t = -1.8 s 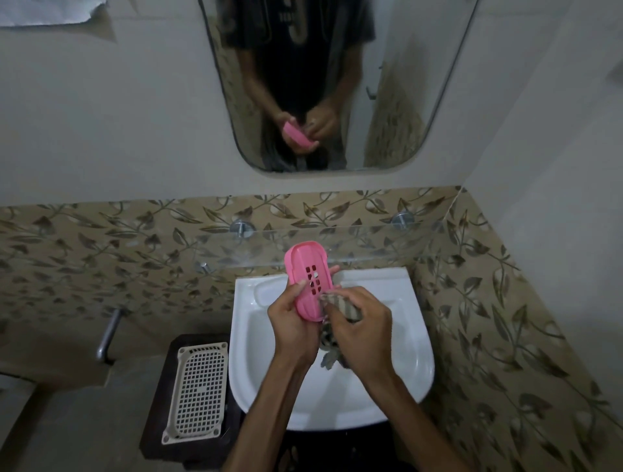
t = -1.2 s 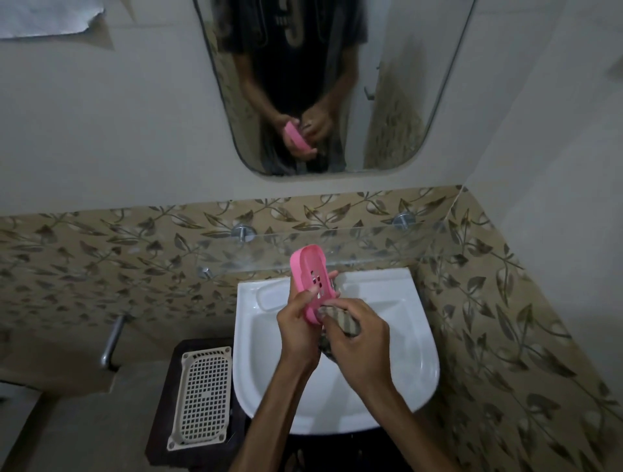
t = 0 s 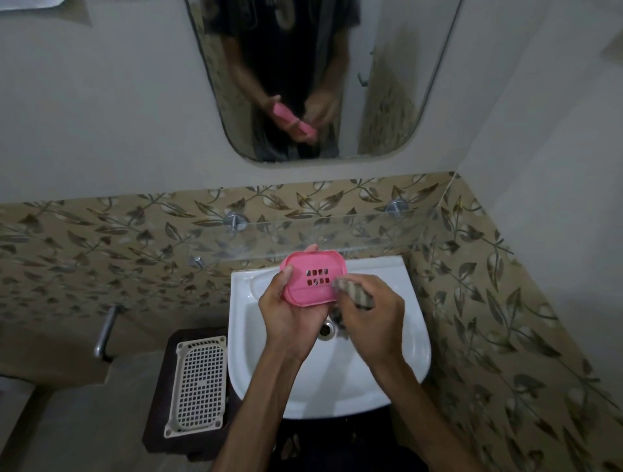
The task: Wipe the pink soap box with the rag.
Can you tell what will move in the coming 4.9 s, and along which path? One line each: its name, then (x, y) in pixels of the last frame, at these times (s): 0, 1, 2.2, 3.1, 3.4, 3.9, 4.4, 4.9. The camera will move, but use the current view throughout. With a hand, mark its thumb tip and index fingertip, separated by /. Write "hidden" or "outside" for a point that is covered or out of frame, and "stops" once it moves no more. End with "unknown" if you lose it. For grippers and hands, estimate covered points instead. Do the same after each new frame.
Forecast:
pink slotted soap box: (314, 277) (313, 283) (308, 285) (307, 281) (307, 276) (309, 273) (309, 275) (309, 291)
checked rag: (352, 296) (344, 301) (341, 304) (330, 302) (340, 280) (313, 298) (308, 301) (319, 325)
left hand: (301, 265)/(320, 252) (303, 274)/(317, 259) (300, 269)/(314, 259) (301, 266)/(315, 257) (289, 261)/(311, 253) (288, 262)/(314, 256) (286, 269)/(312, 262) (302, 274)/(312, 266)
right hand: (339, 285)/(341, 278) (336, 291)/(335, 284) (339, 308)/(327, 297) (323, 302)/(314, 290) (330, 278)/(331, 264) (300, 289)/(298, 274) (298, 296)/(289, 279) (302, 325)/(301, 309)

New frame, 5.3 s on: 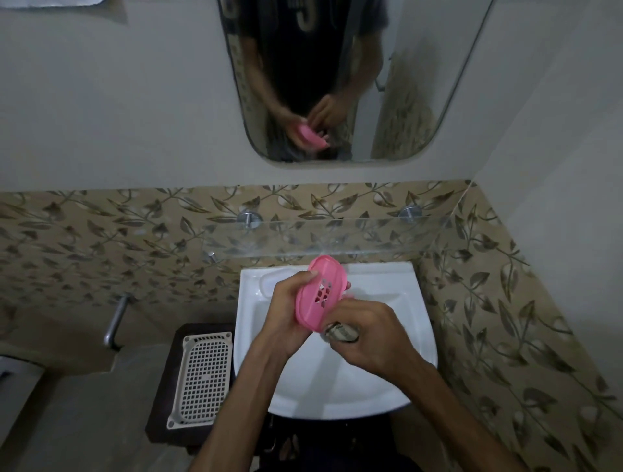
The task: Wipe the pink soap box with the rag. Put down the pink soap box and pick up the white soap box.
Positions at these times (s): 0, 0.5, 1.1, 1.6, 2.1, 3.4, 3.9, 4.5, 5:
pink slotted soap box: (321, 293) (324, 290) (327, 297) (326, 301) (324, 302) (355, 314) (302, 314) (290, 292) (277, 283)
checked rag: (341, 332) (345, 307) (348, 293) (339, 301) (336, 305) (380, 367) (316, 354) (298, 333) (288, 321)
white soap box: (272, 283) (272, 283) (272, 283) (272, 283) (272, 283) (272, 283) (272, 283) (255, 281) (253, 301)
left hand: (319, 274)/(336, 275) (324, 274)/(339, 278) (314, 274)/(343, 281) (317, 280)/(344, 286) (314, 280)/(340, 285) (372, 322)/(351, 297) (278, 304)/(267, 275) (261, 309)/(243, 284) (262, 329)/(244, 301)
right hand: (334, 335)/(326, 323) (338, 302)/(334, 289) (342, 286)/(346, 274) (330, 293)/(327, 279) (329, 299)/(323, 280) (363, 322)/(359, 336) (309, 323)/(310, 329) (295, 300)/(293, 312) (285, 283)/(290, 299)

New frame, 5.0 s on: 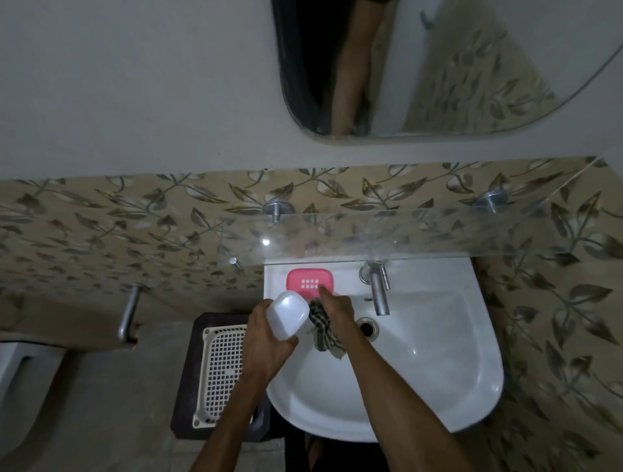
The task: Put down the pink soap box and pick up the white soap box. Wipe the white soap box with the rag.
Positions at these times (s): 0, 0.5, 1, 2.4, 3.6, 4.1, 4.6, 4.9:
checked rag: (324, 328) (391, 365) (435, 347) (409, 349) (411, 389) (406, 387) (410, 384) (421, 385)
white soap box: (287, 314) (358, 321) (400, 338) (401, 327) (400, 323) (397, 327) (389, 321) (404, 334)
left hand: (296, 342)/(272, 307) (382, 350)/(344, 299) (421, 327)/(405, 314) (415, 321)/(408, 304) (404, 327)/(404, 291) (399, 332)/(397, 285) (396, 333)/(387, 281) (413, 338)/(409, 294)
right hand: (320, 284)/(325, 300) (376, 335)/(382, 332) (420, 342)/(420, 324) (405, 355)/(396, 344) (390, 361)/(385, 359) (392, 370)/(390, 373) (391, 377)/(386, 363) (394, 379)/(393, 377)

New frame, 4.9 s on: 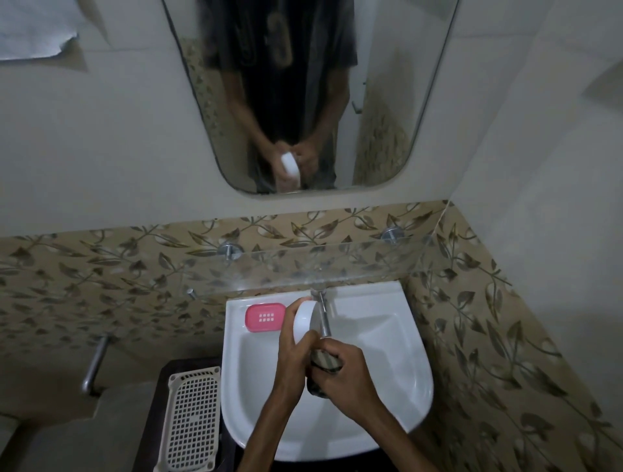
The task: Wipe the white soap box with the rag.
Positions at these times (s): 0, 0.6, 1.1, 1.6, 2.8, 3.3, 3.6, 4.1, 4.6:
checked rag: (322, 364) (329, 360) (331, 341) (330, 338) (317, 349) (314, 357) (318, 371) (320, 347) (317, 366)
white soap box: (308, 325) (308, 336) (311, 340) (313, 330) (305, 323) (302, 323) (302, 318) stops
left hand: (315, 329)/(312, 297) (310, 310)/(321, 317) (318, 320)/(323, 297) (319, 327)/(330, 295) (307, 322)/(317, 288) (305, 319)/(314, 288) (303, 315)/(313, 285) (311, 322)/(319, 285) (309, 310)/(310, 286)
right hand: (303, 362)/(302, 360) (320, 359)/(313, 348) (320, 337)/(318, 336) (320, 338)/(314, 335) (295, 337)/(304, 341) (293, 339)/(296, 336) (298, 339)/(294, 332) (301, 337)/(305, 341) (302, 352)/(303, 347)

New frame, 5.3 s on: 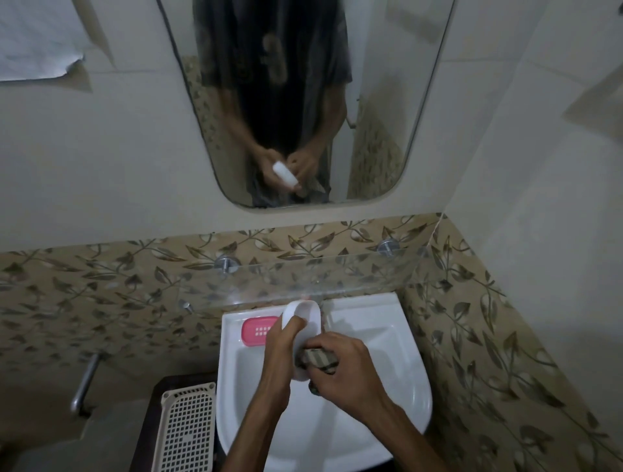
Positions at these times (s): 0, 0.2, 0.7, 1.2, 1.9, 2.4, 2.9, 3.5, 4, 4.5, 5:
checked rag: (319, 360) (321, 362) (320, 365) (318, 373) (319, 372) (320, 375) (324, 390) (328, 362) (332, 379) (324, 370) (323, 364)
white soap box: (304, 334) (308, 326) (308, 329) (305, 329) (306, 330) (306, 327) (306, 326) (311, 334) (319, 341) (313, 339) (310, 337)
left hand: (300, 318)/(308, 319) (310, 323)/(311, 314) (312, 327)/(308, 301) (305, 327)/(302, 293) (316, 325)/(310, 295) (315, 325)/(311, 292) (318, 323)/(312, 290) (313, 313)/(328, 318) (326, 334)/(336, 317) (320, 342)/(324, 313) (317, 343)/(320, 311)
right hand: (310, 366)/(302, 351) (310, 368)/(304, 357) (310, 367)/(303, 363) (309, 365)/(301, 366) (311, 364)/(308, 368) (309, 361)/(307, 369) (309, 357)/(302, 350) (311, 368)/(308, 358) (317, 360)/(313, 353) (303, 358)/(306, 357) (304, 352)/(312, 353)

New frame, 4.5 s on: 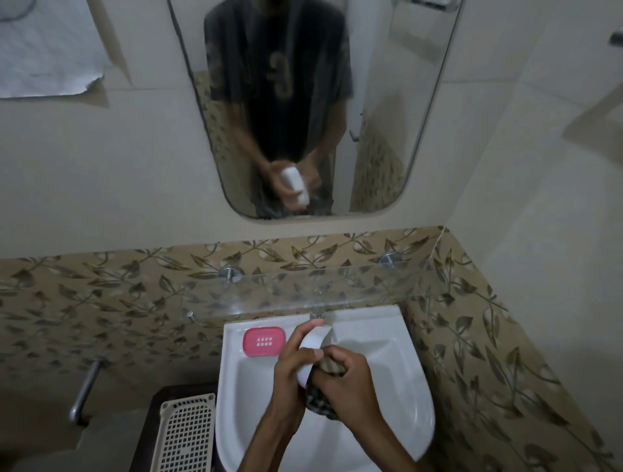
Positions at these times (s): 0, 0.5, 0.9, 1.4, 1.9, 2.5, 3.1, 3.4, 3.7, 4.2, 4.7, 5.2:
checked rag: (325, 382) (324, 376) (316, 388) (316, 403) (319, 392) (320, 383) (311, 402) (317, 412) (313, 398) (318, 402) (315, 366) (302, 377)
white soap box: (314, 350) (312, 348) (304, 350) (305, 356) (309, 349) (304, 349) (303, 348) (304, 345) (300, 347) (307, 367) (299, 362) (300, 359)
left hand: (322, 354)/(326, 324) (319, 354)/(322, 322) (313, 356)/(319, 328) (308, 353)/(311, 327) (311, 345)/(320, 336) (307, 351)/(316, 345) (299, 359)/(302, 347) (302, 352)/(303, 348) (298, 345)/(304, 341) (305, 351)/(322, 336) (295, 344)/(319, 323) (293, 351)/(317, 327)
right hand: (305, 369)/(307, 369) (306, 364)/(314, 365) (294, 369)/(306, 370) (289, 375)/(298, 377) (310, 397)/(303, 385) (308, 379)/(303, 376) (298, 384)/(296, 380) (296, 377)/(295, 374) (298, 394)/(292, 380) (306, 387)/(298, 378) (306, 360)/(303, 344) (289, 368)/(285, 349)

